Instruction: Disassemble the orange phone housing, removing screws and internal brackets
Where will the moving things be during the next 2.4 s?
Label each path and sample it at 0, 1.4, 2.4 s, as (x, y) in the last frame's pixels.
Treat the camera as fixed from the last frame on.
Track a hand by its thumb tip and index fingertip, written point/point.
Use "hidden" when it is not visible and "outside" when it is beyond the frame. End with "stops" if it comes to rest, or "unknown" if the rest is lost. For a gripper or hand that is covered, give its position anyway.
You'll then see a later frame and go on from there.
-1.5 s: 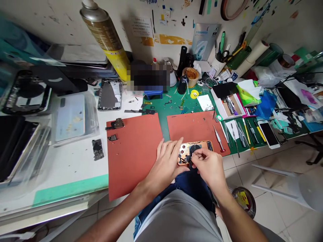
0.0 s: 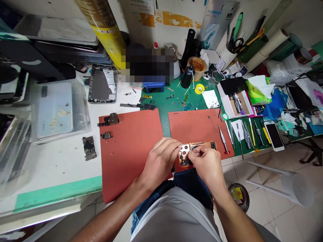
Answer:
right hand: (193, 153)/(192, 159) (193, 152)/(192, 162) (193, 150)/(188, 151)

